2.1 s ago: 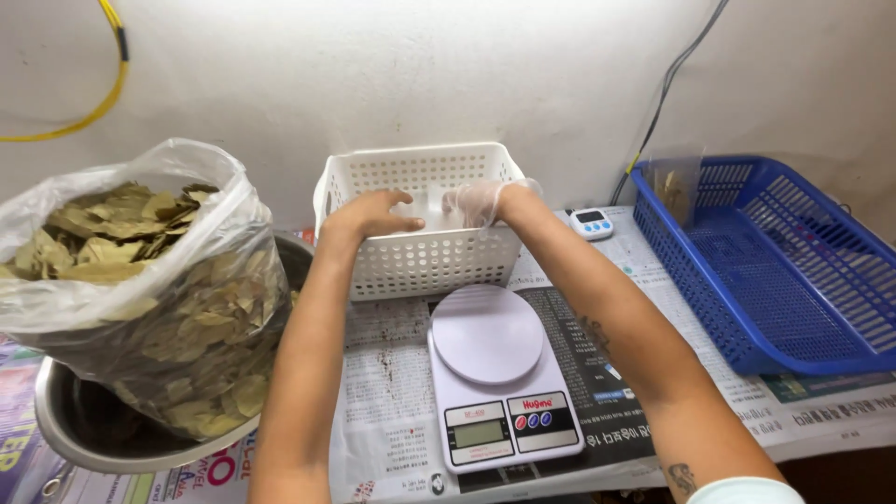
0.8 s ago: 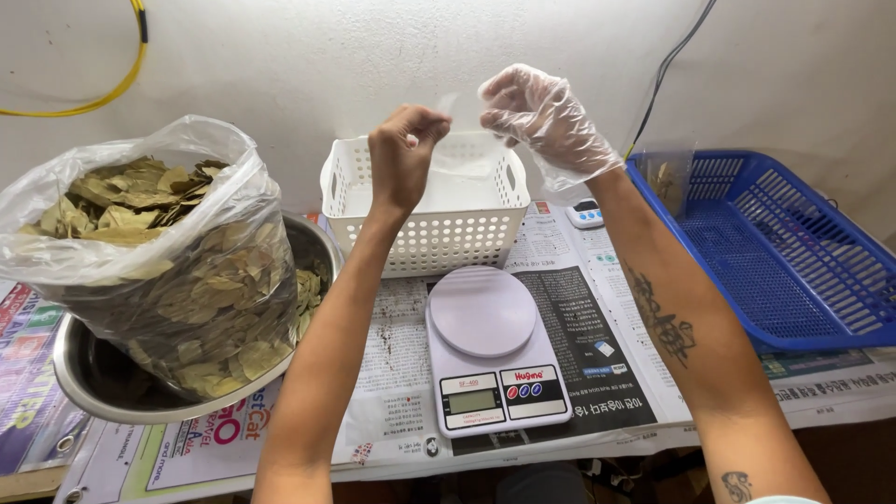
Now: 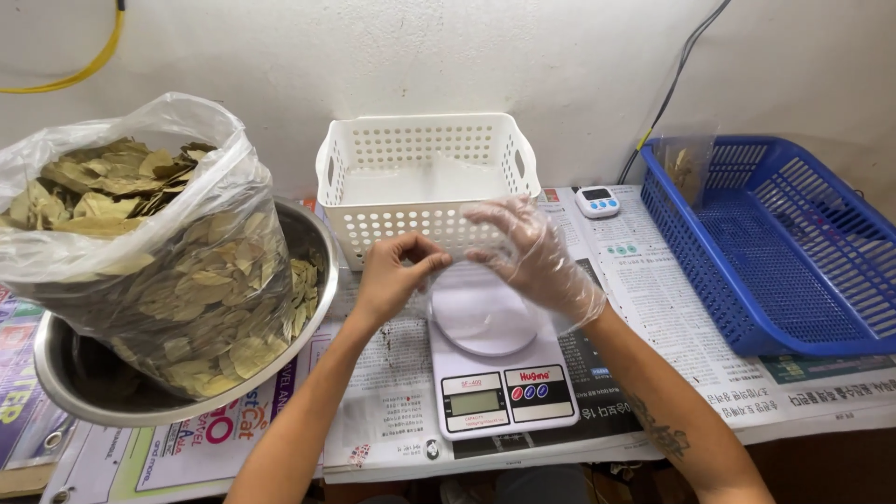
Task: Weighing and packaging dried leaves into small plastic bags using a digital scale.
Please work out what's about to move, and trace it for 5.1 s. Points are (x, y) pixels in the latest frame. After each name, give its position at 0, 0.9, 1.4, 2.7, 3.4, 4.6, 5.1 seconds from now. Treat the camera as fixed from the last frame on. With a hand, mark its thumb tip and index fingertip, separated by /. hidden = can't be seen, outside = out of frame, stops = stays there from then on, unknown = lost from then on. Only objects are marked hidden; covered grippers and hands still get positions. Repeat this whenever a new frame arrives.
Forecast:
small clear plastic bag: (473, 291) (476, 279) (471, 275) (469, 262) (470, 274) (446, 293) (446, 292)
left hand: (454, 260)/(446, 255) (461, 282)/(443, 247) (455, 274)/(441, 242) (429, 248)/(436, 249) (455, 310)/(470, 231) (443, 314)/(448, 236) (461, 324)/(439, 232)
right hand: (462, 253)/(465, 216) (490, 249)/(498, 243) (487, 246)/(508, 216) (521, 231)/(479, 206) (538, 231)/(441, 254) (447, 305)/(419, 274) (480, 275)/(477, 266)

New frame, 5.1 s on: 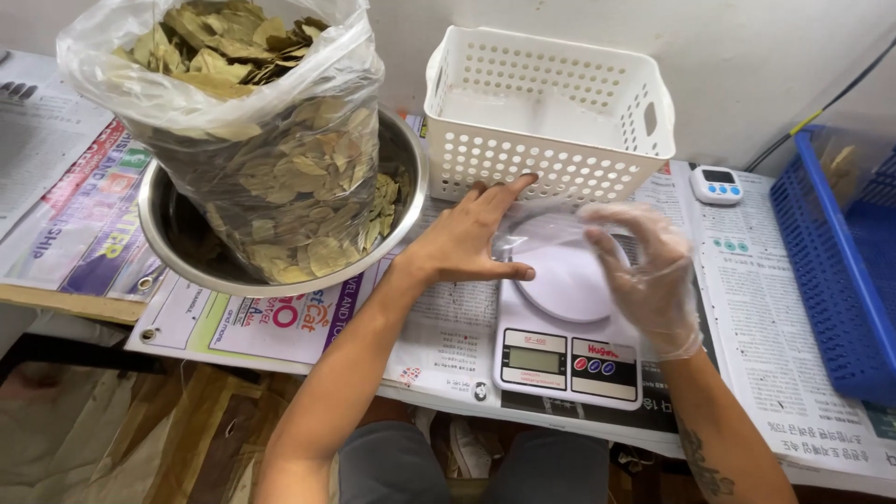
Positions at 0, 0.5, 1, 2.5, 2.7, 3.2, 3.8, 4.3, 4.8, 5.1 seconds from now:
small clear plastic bag: (543, 245) (561, 281) (530, 283) stops
handful of dried bay leaves: hidden hidden hidden hidden (297, 50) (289, 0) (240, 80) (228, 10) (237, 21) (238, 41)
left hand: (541, 283)/(541, 179) (545, 279)/(536, 205) (331, 222)/(268, 118) (329, 206)/(289, 131) (329, 205)/(287, 132) (328, 205)/(285, 133) (325, 207)/(277, 135) (324, 207)/(274, 136) stops
right hand: (578, 237)/(579, 226) (559, 212)/(558, 190) (352, 71)/(329, 37) (295, 66)/(292, 69) (312, 73)/(288, 68) (280, 18)/outside (239, 105)/(250, 69) (250, 23)/outside outside/(215, 30) (219, 22)/(236, 36)

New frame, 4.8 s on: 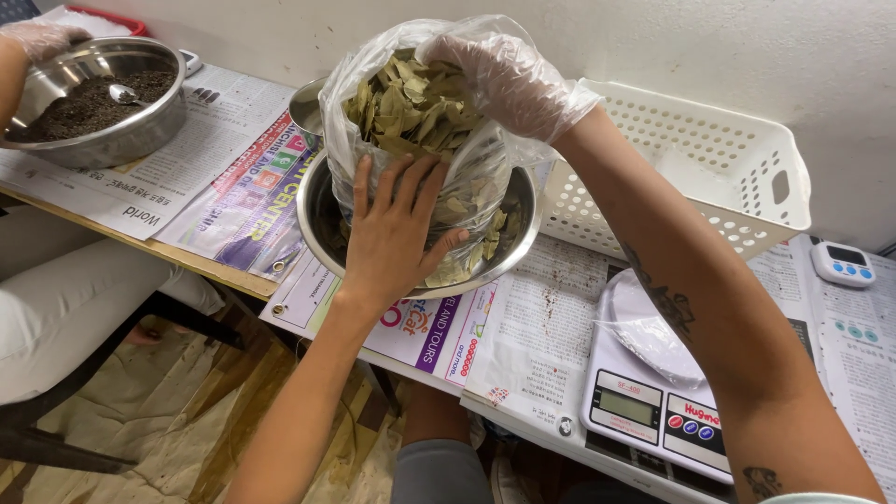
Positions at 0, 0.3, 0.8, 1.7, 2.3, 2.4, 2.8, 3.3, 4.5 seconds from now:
small clear plastic bag: (650, 333) (650, 333) (650, 333) (650, 333) (697, 333) (696, 330) (679, 296) stops
handful of dried bay leaves: (442, 70) (438, 85) (446, 50) (640, 131) (807, 362) (805, 373) (809, 268) (747, 296) (733, 292)
left hand: (470, 228)/(442, 162) (470, 226)/(442, 162) (470, 225)/(442, 164) (548, 183)/(514, 126) (662, 394)/(729, 292) (656, 396)/(728, 288) (653, 324)/(703, 236) (645, 356)/(664, 245) (642, 343)/(664, 239)
right hand: (424, 53)/(422, 75) (428, 70)/(438, 81) (443, 40)/(441, 43) (650, 133)/(672, 118) (827, 372)/(821, 346) (824, 378)/(820, 355) (830, 273)/(817, 254) (761, 288)/(746, 274) (752, 281)/(748, 277)

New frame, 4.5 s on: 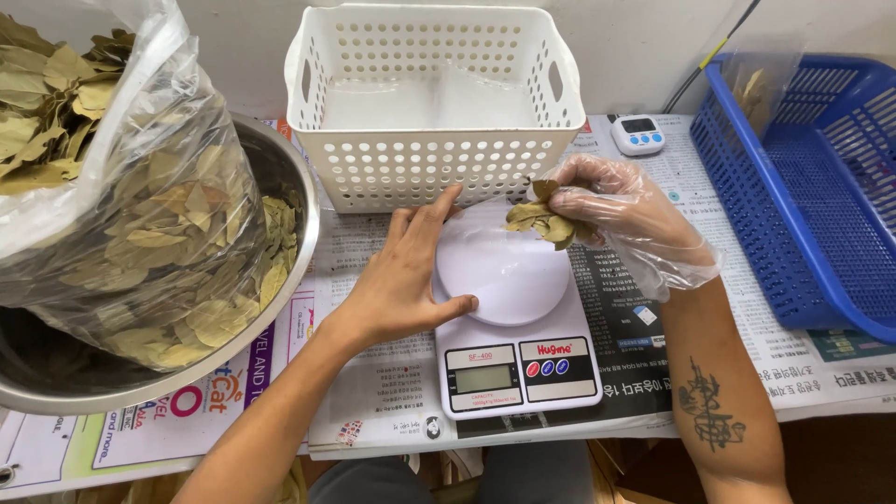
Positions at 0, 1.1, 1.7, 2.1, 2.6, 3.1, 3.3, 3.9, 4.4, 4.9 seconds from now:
small clear plastic bag: (490, 249) (485, 237) (489, 238) (485, 237) (484, 239) (485, 238) (488, 238) (491, 236) (475, 232) (480, 226)
handful of dried bay leaves: (543, 218) (524, 229) (535, 222) (528, 220) (493, 232) (468, 238) (465, 243) (475, 234) (458, 235) (448, 229)
left hand: (475, 310)/(458, 186) (478, 300)/(455, 184) (482, 297)/(463, 188) (484, 293)/(461, 184) (482, 288)/(460, 181) (481, 288)/(460, 176) (483, 289)/(459, 178) (487, 281)/(459, 177) (478, 265)/(442, 170) (474, 260)/(444, 162)
right hand: (555, 201)/(551, 197) (502, 230)/(502, 206) (519, 235)/(509, 202) (520, 210)/(526, 184) (510, 210)/(510, 200) (512, 210)/(509, 192) (506, 217)/(504, 219) (546, 212)/(548, 177) (511, 202)/(523, 190) (519, 195)/(517, 193)

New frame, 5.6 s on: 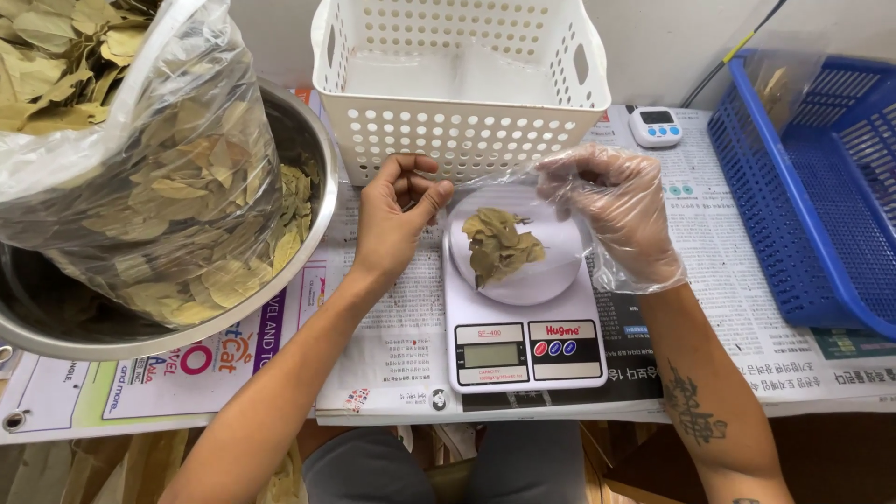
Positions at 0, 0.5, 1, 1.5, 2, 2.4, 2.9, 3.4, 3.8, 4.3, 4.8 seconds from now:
small clear plastic bag: (507, 235) (503, 205) (511, 232) (509, 231) (503, 230) (502, 228) (479, 246) (472, 249) (467, 252) (469, 253) (482, 241)
handful of dried bay leaves: (498, 245) (484, 217) (495, 238) (491, 237) (494, 235) (489, 234) (483, 249) hidden hidden hidden (483, 246)
left hand: (451, 185)/(436, 167) (450, 197)/(431, 169) (470, 217)/(451, 176) (466, 211)/(445, 174) (494, 225)/(466, 180) (505, 273)/(488, 194) (498, 269)/(478, 224) (500, 260)/(489, 220) (490, 262)/(483, 214) (491, 263)/(486, 212) (489, 265)/(476, 201)
right hand: (541, 181)/(539, 174) (540, 192)/(530, 169) (562, 370)/(545, 346) (570, 363)/(540, 348) (590, 330)/(587, 309) (508, 305)/(510, 293) (309, 198)/(307, 201) (284, 273)/(279, 225) (318, 258)/(348, 218) (280, 274)/(295, 264) (264, 270)/(283, 267)

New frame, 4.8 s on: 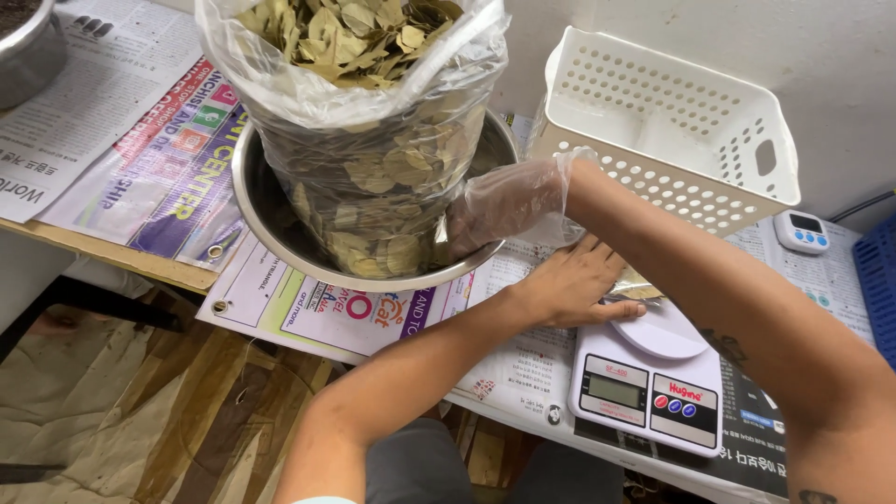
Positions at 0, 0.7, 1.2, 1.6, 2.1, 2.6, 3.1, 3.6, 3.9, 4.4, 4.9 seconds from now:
small clear plastic bag: (637, 284) (649, 279) (646, 278) (647, 287) (659, 306) (666, 300) (664, 296) (671, 289) (672, 289) (666, 275) (663, 277)
handful of dried bay leaves: (637, 290) (642, 283) (642, 284) (642, 298) (642, 318) (642, 307) (641, 307) (647, 299) (651, 301) (640, 295) (638, 293)
handful of dried bay leaves: hidden (486, 221) (477, 184) (532, 163) (750, 263) (774, 311) (740, 296) (735, 292) (722, 288) (675, 267) (676, 272)
left hand: (647, 308)/(635, 248) (646, 309)/(645, 242) (650, 315)/(648, 250) (663, 329)/(640, 275) (655, 364)/(637, 283) (656, 349)/(656, 263) (654, 344)/(670, 243) (656, 331)/(683, 221) (657, 332)/(689, 223) (656, 333)/(682, 224) (649, 326)/(682, 221)
right hand: (453, 251)/(458, 253) (494, 230)/(470, 240) (479, 195)/(454, 178) (542, 175)/(540, 152) (753, 269)/(754, 248) (783, 317)/(778, 296) (754, 303)/(748, 282) (753, 294)/(745, 273) (743, 284)/(736, 268) (699, 265)/(687, 249) (690, 256)/(693, 258)

